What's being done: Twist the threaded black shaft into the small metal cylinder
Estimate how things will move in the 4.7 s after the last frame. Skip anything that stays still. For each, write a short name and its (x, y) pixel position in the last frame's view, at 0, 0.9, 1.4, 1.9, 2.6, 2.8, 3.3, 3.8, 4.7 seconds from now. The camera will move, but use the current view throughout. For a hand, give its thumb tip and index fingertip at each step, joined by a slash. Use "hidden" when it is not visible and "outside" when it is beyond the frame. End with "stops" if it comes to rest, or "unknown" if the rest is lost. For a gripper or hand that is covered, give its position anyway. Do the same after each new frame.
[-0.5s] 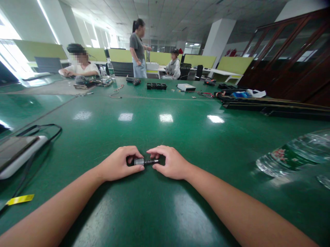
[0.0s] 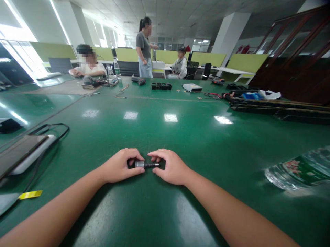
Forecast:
right hand: (155, 171)/(147, 157) (155, 168)/(146, 151) (157, 164)/(152, 155) (160, 166)/(153, 156) (158, 166)/(153, 159) (157, 166)/(152, 159) (156, 169)/(152, 162) stops

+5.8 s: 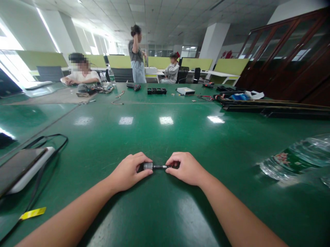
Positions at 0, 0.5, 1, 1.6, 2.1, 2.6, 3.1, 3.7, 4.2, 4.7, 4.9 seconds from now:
black coil spring: (170, 166) (159, 167) (158, 168) (161, 168) (161, 168) (161, 169) (160, 169) (175, 165) (159, 168) stops
right hand: (168, 170)/(166, 168) (166, 171)/(157, 160) (165, 170)/(158, 161) (160, 173)/(156, 169) (161, 172)/(157, 169) (163, 172)/(159, 169) (162, 174)/(160, 170) (173, 169)/(171, 167) (166, 173)/(159, 165) (165, 171)/(157, 162) (165, 171)/(157, 162)

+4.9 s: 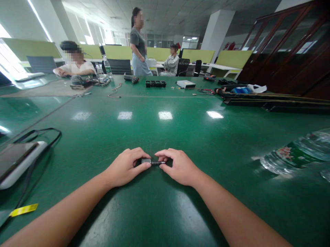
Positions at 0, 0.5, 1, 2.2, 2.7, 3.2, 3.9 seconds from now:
black coil spring: (156, 163) (156, 163) (157, 163) (158, 164) (159, 164) (160, 164) (171, 162)
right hand: (162, 166)/(155, 157) (160, 167)/(154, 161) (158, 168)/(153, 163) (159, 167)/(155, 165) (162, 169)/(159, 166) (162, 168)/(161, 165) (169, 166)/(167, 164)

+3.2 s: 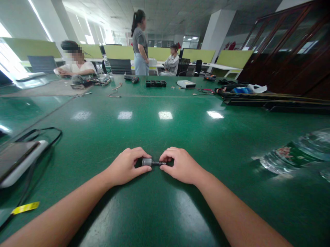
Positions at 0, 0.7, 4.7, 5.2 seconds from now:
black coil spring: (160, 163) (171, 162) (154, 162) (154, 162)

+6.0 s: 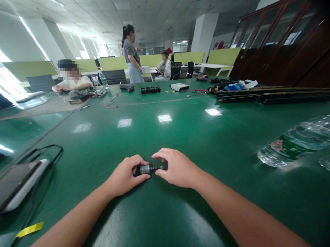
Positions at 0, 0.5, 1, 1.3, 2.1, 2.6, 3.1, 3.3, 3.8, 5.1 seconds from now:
black coil spring: (154, 169) (156, 167) (156, 166) (158, 166) (172, 161) (166, 164) (155, 167) (155, 167) (157, 167) (160, 167)
right hand: (159, 171)/(152, 160) (153, 173)/(150, 168) (154, 171)/(152, 169) (157, 171)/(155, 169) (169, 166)/(168, 164) (163, 170)/(160, 167) (159, 169)/(152, 162) (159, 172)/(153, 167) (156, 173)/(152, 168) (160, 171)/(157, 169)

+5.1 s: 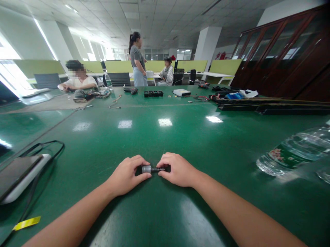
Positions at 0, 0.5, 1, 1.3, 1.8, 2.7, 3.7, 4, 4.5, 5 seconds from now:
black coil spring: (160, 169) (171, 165) (162, 168) (156, 170) (156, 170) (157, 169) (166, 169) (171, 166) (166, 168) (156, 168)
right hand: (160, 173)/(157, 171) (170, 169)/(166, 167) (163, 172)/(159, 168) (159, 173)/(152, 164) (159, 174)/(154, 170) (157, 173)/(154, 171) (164, 174)/(164, 171) (170, 170)/(169, 169) (163, 172)/(162, 170) (160, 173)/(151, 164)

